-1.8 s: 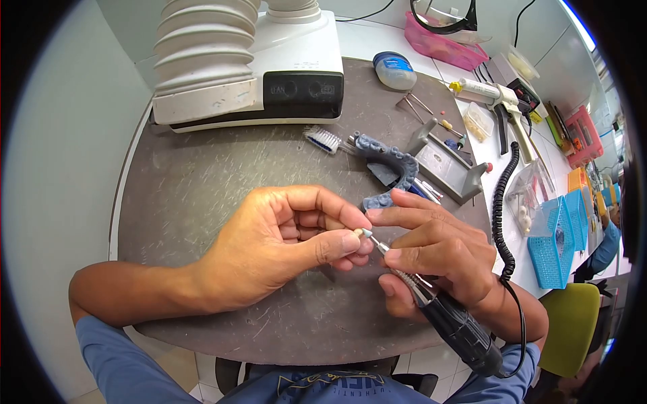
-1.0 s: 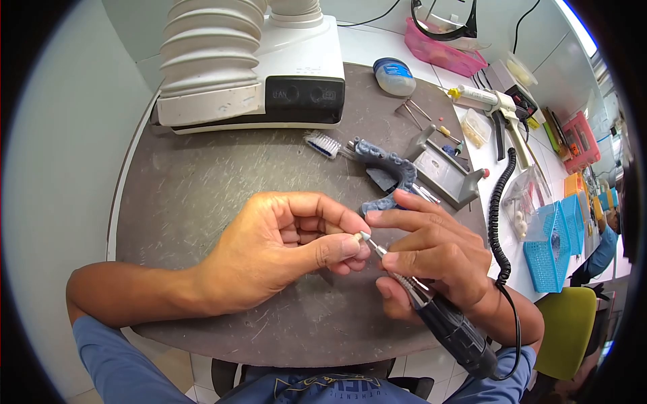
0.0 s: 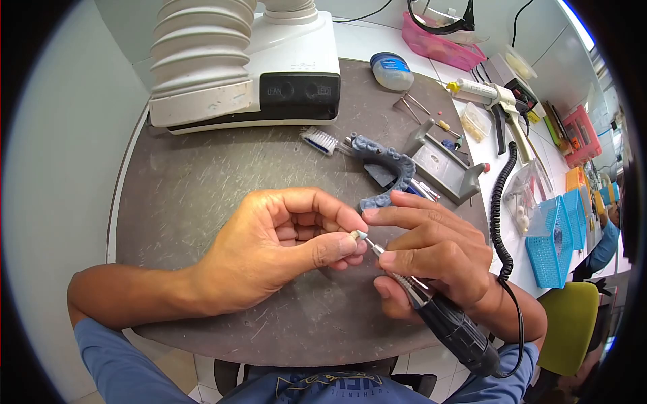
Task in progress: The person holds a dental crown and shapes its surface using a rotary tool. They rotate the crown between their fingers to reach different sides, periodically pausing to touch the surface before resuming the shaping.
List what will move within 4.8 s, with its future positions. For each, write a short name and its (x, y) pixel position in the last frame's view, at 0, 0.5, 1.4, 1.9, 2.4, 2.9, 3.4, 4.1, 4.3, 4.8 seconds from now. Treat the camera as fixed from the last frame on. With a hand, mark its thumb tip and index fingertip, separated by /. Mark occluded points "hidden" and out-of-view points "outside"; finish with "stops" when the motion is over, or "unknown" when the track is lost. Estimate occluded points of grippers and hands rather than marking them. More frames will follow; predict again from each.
black and silver corded rotary tool: (435, 309) (433, 311) (435, 329) (420, 324) (424, 323) (424, 323) (435, 314) stops
left hand: (351, 240)/(357, 226) (350, 241)/(356, 227) (348, 234)/(346, 213) (346, 236)/(342, 220) (343, 228)/(354, 210) (345, 234)/(359, 218) (348, 243)/(356, 226) stops
right hand: (374, 270)/(386, 261) (373, 272)/(385, 263) (369, 296)/(385, 278) (361, 302)/(371, 281) (367, 287)/(372, 279) (366, 284)/(369, 277) (373, 274)/(386, 260) (373, 275)/(381, 265) (374, 277)/(380, 266) unknown

